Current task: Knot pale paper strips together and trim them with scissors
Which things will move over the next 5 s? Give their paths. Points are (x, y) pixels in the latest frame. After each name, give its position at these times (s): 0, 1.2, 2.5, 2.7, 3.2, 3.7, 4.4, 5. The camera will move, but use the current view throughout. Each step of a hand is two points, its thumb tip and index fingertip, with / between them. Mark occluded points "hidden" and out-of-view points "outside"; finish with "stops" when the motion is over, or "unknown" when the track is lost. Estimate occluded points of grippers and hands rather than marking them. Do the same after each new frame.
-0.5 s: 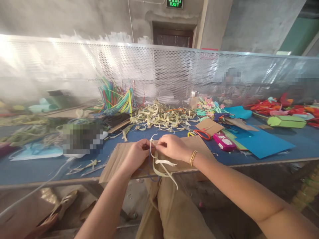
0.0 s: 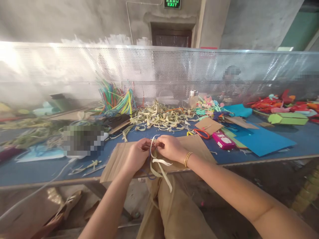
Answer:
left hand: (156, 150)/(155, 146) (152, 148)/(152, 151) (149, 148)/(153, 149) (149, 149)/(153, 150) (149, 149)/(152, 150) (149, 155)/(153, 154) (153, 148)/(151, 156) (156, 154)/(151, 162)
right hand: (160, 148)/(158, 148) (157, 146)/(154, 147) (160, 146)/(159, 146) (162, 144)/(161, 145) (163, 143)/(162, 145) (168, 139)/(166, 141) (158, 144)/(159, 146) (159, 142)/(160, 143)

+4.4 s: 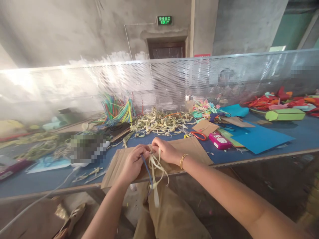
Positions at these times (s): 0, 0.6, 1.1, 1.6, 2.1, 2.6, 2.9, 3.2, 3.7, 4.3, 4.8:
knotted bunch of pale paper strips: (155, 167) (155, 170) (156, 166) (151, 168) (149, 169) (148, 168) (150, 169) (150, 167) (149, 167) (150, 168) (152, 166)
left hand: (149, 152)/(148, 159) (152, 157)/(148, 165) (148, 158)/(148, 162) (143, 156)/(142, 163) (144, 152)/(144, 160) (147, 154)/(148, 154) (144, 153)/(147, 152) (143, 155)/(149, 161) (142, 152)/(150, 147) (141, 155)/(147, 159) (143, 154)/(146, 155)
right hand: (155, 148)/(155, 149) (156, 146)/(156, 147) (155, 142)/(158, 143) (156, 144)/(158, 146) (158, 145)/(159, 147) (154, 144)/(157, 147) (153, 147)/(158, 148) (155, 142)/(159, 144) (152, 147)/(156, 148) (154, 153)/(151, 153) (148, 152)/(151, 153)

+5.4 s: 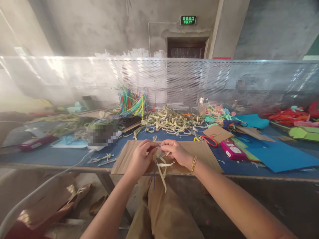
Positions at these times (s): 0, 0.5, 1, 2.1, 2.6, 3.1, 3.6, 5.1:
knotted bunch of pale paper strips: (160, 162) (161, 163) (161, 163) (152, 165) (151, 167) (154, 168) (157, 167) (161, 168)
left hand: (156, 148)/(159, 148) (154, 148)/(154, 150) (155, 148)/(155, 151) (158, 149)/(151, 146) (156, 149)/(159, 148) (156, 150)/(157, 153) (156, 149)/(156, 147) (156, 150)/(156, 152)
right hand: (161, 149)/(163, 151) (167, 146)/(168, 147) (159, 148)/(158, 146) (157, 149)/(160, 151) (157, 149)/(161, 151) (161, 148)/(161, 150) (161, 147)/(161, 150) (159, 149)/(159, 152)

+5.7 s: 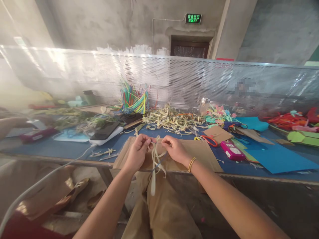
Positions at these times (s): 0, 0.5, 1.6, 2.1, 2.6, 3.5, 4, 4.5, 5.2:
knotted bunch of pale paper strips: (156, 160) (153, 162) (154, 160) (151, 165) (160, 162) (161, 167) (163, 158) (155, 159) (164, 163)
left hand: (150, 140)/(151, 143) (150, 142)/(150, 145) (159, 143)/(156, 146) (161, 146)/(160, 148) (160, 150)/(160, 149) (167, 150)/(166, 150) (169, 146)/(166, 151) (165, 144)/(160, 146) (174, 152)/(169, 154)
right hand: (163, 145)/(163, 147) (167, 144)/(162, 147) (168, 141)/(164, 142) (166, 143)/(165, 145) (168, 144)/(167, 145) (164, 149)/(165, 155) (168, 146)/(170, 156) (184, 143)/(182, 136) (170, 143)/(171, 146)

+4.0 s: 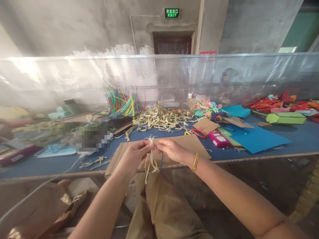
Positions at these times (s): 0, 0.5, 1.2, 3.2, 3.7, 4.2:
knotted bunch of pale paper strips: (152, 157) (144, 159) (153, 161) (151, 143) (151, 134) (154, 135)
scissors with red and yellow handles: (195, 132) (195, 132) (195, 132) (192, 135) (196, 123) (183, 166)
left hand: (156, 144)/(155, 150) (152, 143)/(148, 146) (161, 149)/(158, 152) (162, 127)/(157, 131) (163, 123)/(158, 126) (168, 122)/(161, 123)
right hand: (156, 145)/(159, 154) (171, 139)/(169, 133) (157, 142)/(159, 144) (193, 138)/(196, 136) (193, 127)/(194, 124) (182, 151)/(168, 166)

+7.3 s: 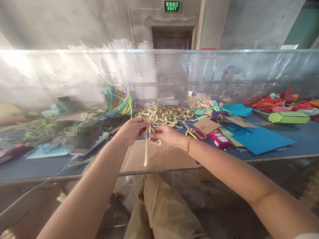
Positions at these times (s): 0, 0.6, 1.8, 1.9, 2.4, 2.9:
knotted bunch of pale paper strips: (150, 137) (152, 112) (143, 124) (143, 124) (146, 119) (168, 114)
right hand: (146, 137)/(153, 139) (155, 115)/(156, 120) (146, 123)/(149, 126) (146, 123)/(149, 125) (149, 122)/(151, 123) (162, 115)/(162, 117)

